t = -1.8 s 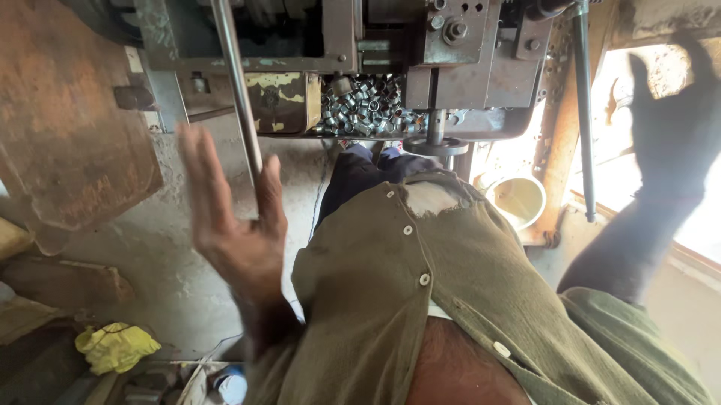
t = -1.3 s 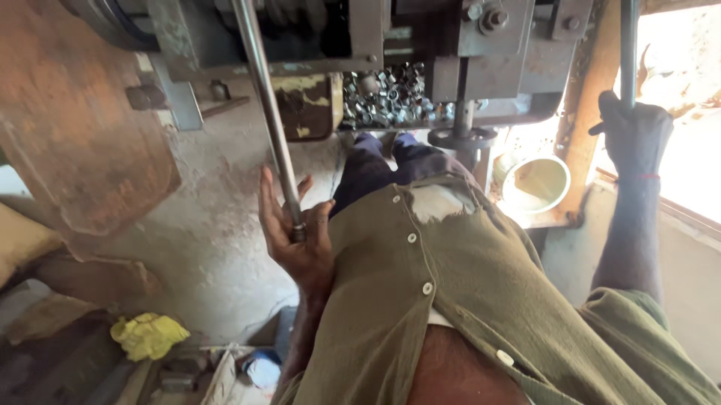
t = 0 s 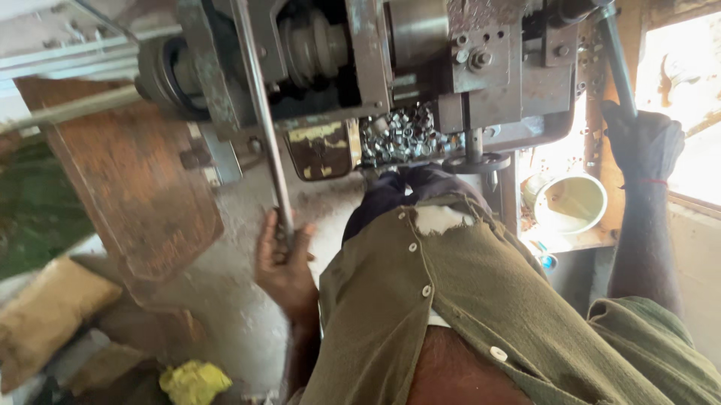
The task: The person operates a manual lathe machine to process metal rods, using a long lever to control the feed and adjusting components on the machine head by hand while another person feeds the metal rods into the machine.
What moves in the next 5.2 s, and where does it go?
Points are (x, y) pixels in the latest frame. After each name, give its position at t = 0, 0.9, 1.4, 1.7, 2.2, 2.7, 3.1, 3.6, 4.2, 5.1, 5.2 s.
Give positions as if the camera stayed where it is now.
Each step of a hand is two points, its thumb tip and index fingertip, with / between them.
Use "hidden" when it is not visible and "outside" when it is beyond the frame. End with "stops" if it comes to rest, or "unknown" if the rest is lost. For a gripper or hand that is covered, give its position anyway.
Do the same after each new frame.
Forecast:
long steel lever with red cloth: (259, 101) (263, 173) (252, 137) (244, 94) (242, 107) (234, 114) (246, 123) (240, 121) (238, 118) (197, 127) (198, 130)
dark grey lever handle: (621, 79) (619, 65) (618, 74) (612, 82) (612, 95) (609, 107) (615, 124) (622, 127) stops
left hand: (306, 228)/(276, 209) (284, 214)/(261, 208) (244, 228)/(263, 222) (256, 225)/(253, 216) (274, 246)/(255, 234) (217, 236)/(236, 214) (243, 246)/(220, 233) (230, 249)/(203, 240) (266, 255)/(227, 229) (128, 277)/(126, 260) (126, 278)/(118, 265)
right hand: (616, 111)/(619, 131) (607, 108)/(602, 121) (613, 118)/(604, 137) (610, 117)/(613, 138) (602, 116)/(603, 123) (587, 132)/(583, 127) (637, 165)/(611, 154) (671, 162)/(627, 145) (666, 177)/(646, 179) (476, 173)/(481, 172) (464, 179)/(473, 177)

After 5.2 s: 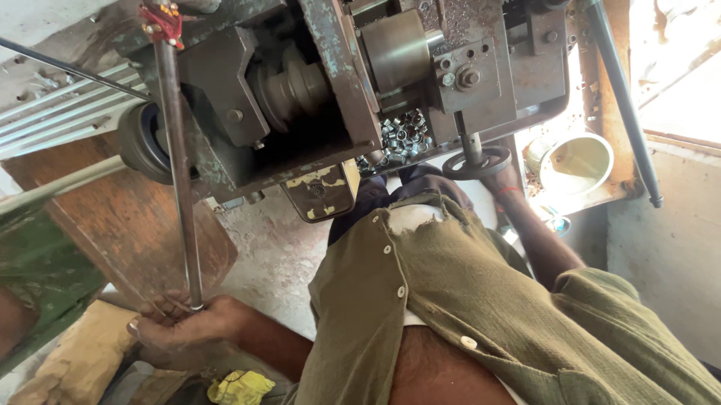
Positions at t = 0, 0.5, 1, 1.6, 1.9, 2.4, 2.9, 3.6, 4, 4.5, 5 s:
left hand: (140, 328)/(132, 313) (142, 315)/(129, 306) (137, 315)/(132, 301) (135, 321)/(136, 303) (134, 323)/(132, 303) (131, 319)/(137, 305) (133, 318)/(135, 304) (136, 318)/(135, 306) (137, 317)/(134, 305) (135, 313)/(132, 302) (144, 318)/(149, 302)
right hand: (460, 166)/(470, 161) (472, 184)/(466, 188) (452, 190)/(450, 196) (494, 176)/(488, 170) (447, 185)/(439, 185) (507, 160)/(477, 168) (522, 151)/(488, 174) (527, 148)/(501, 180) (526, 146)/(500, 177) (447, 176)/(445, 177) (468, 174)/(465, 168)

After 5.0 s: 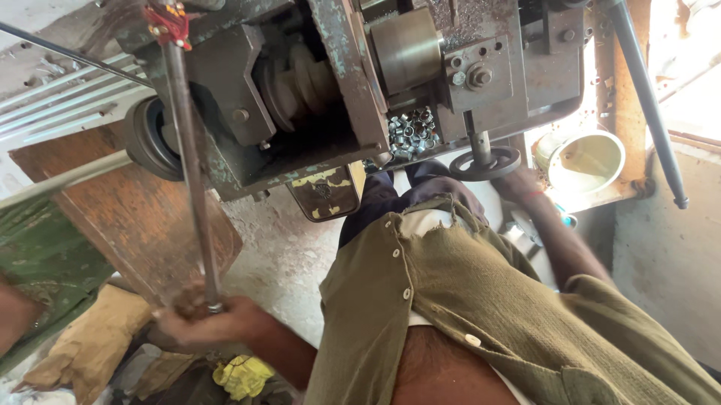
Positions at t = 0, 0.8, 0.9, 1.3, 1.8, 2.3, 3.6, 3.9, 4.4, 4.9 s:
right hand: (478, 172)/(475, 166) (496, 172)/(490, 166) (478, 171)/(480, 157) (539, 153)/(506, 172) (543, 149)/(517, 180) (506, 157)/(497, 187) (488, 174)/(484, 168) (479, 176)/(474, 186) (544, 151)/(512, 177) (540, 146)/(513, 176)

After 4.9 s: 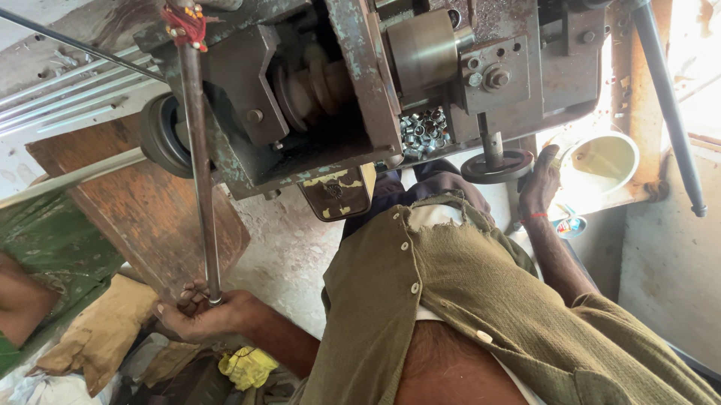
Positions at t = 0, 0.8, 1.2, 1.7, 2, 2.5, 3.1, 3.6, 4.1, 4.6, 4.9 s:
left hand: (159, 311)/(174, 301) (162, 312)/(160, 291) (175, 316)/(177, 296) (164, 308)/(180, 298) (170, 310)/(183, 298) (162, 313)/(177, 302) (171, 311)/(180, 297) (207, 286)/(173, 307) (164, 312)/(179, 300) (167, 312)/(175, 297) (164, 311)/(171, 294)
right hand: (556, 148)/(526, 178) (486, 191)/(478, 191) (482, 174)/(485, 164) (483, 186)/(481, 177) (558, 155)/(527, 159) (563, 151)/(527, 172) (466, 181)/(468, 180) (474, 179)/(481, 177) (501, 184)/(494, 186) (549, 158)/(520, 167) (562, 152)/(520, 167)

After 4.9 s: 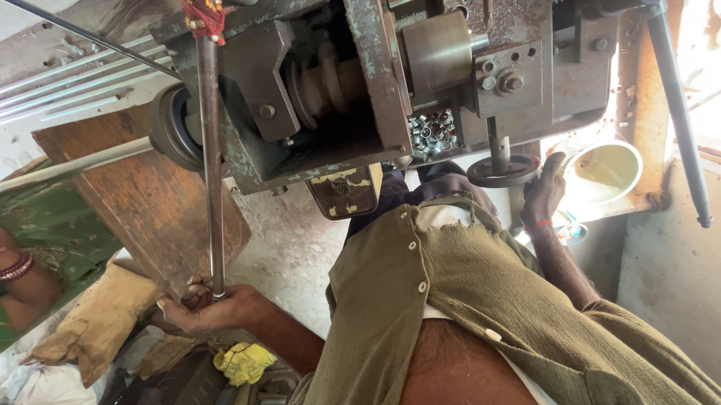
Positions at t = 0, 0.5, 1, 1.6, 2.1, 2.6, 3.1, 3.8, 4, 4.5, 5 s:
left hand: (163, 307)/(169, 290) (165, 307)/(174, 293) (169, 311)/(167, 291) (165, 311)/(173, 292) (166, 311)/(173, 297) (165, 309)/(175, 296) (166, 309)/(178, 295) (177, 314)/(169, 296) (217, 284)/(184, 306) (173, 316)/(173, 296) (165, 312)/(170, 296)
right hand: (564, 159)/(521, 173) (552, 166)/(524, 188) (511, 185)/(500, 187) (481, 196)/(479, 181) (504, 175)/(497, 192) (564, 159)/(527, 177) (568, 154)/(529, 179) (482, 193)/(478, 189) (497, 169)/(490, 165) (515, 177)/(507, 172) (566, 161)/(528, 175)

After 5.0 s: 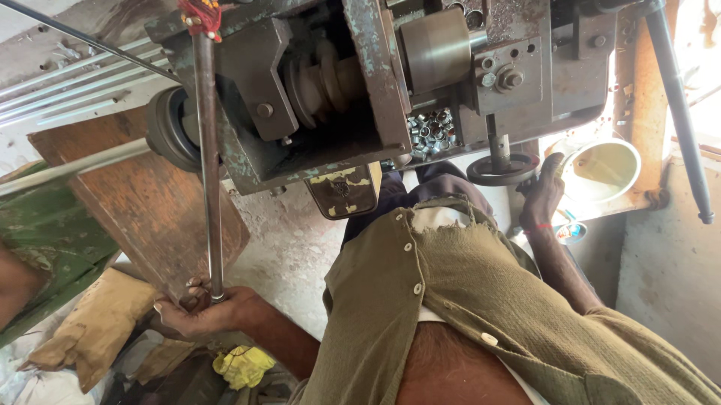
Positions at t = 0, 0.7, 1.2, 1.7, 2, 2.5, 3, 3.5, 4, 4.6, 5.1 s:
left hand: (162, 309)/(167, 293) (166, 312)/(165, 291) (207, 275)/(171, 305) (181, 312)/(175, 292) (162, 310)/(161, 290) (193, 283)/(161, 299) (174, 309)/(159, 293) (169, 311)/(168, 294) (194, 273)/(159, 297) (182, 303)/(163, 300) (160, 311)/(164, 292)
right hand: (565, 157)/(527, 172) (570, 150)/(526, 164) (505, 171)/(499, 177) (495, 170)/(489, 162) (489, 187)/(486, 184) (526, 171)/(509, 186) (569, 152)/(527, 168) (566, 151)/(527, 169) (525, 177)/(515, 180) (478, 187)/(484, 192) (484, 188)/(480, 186)

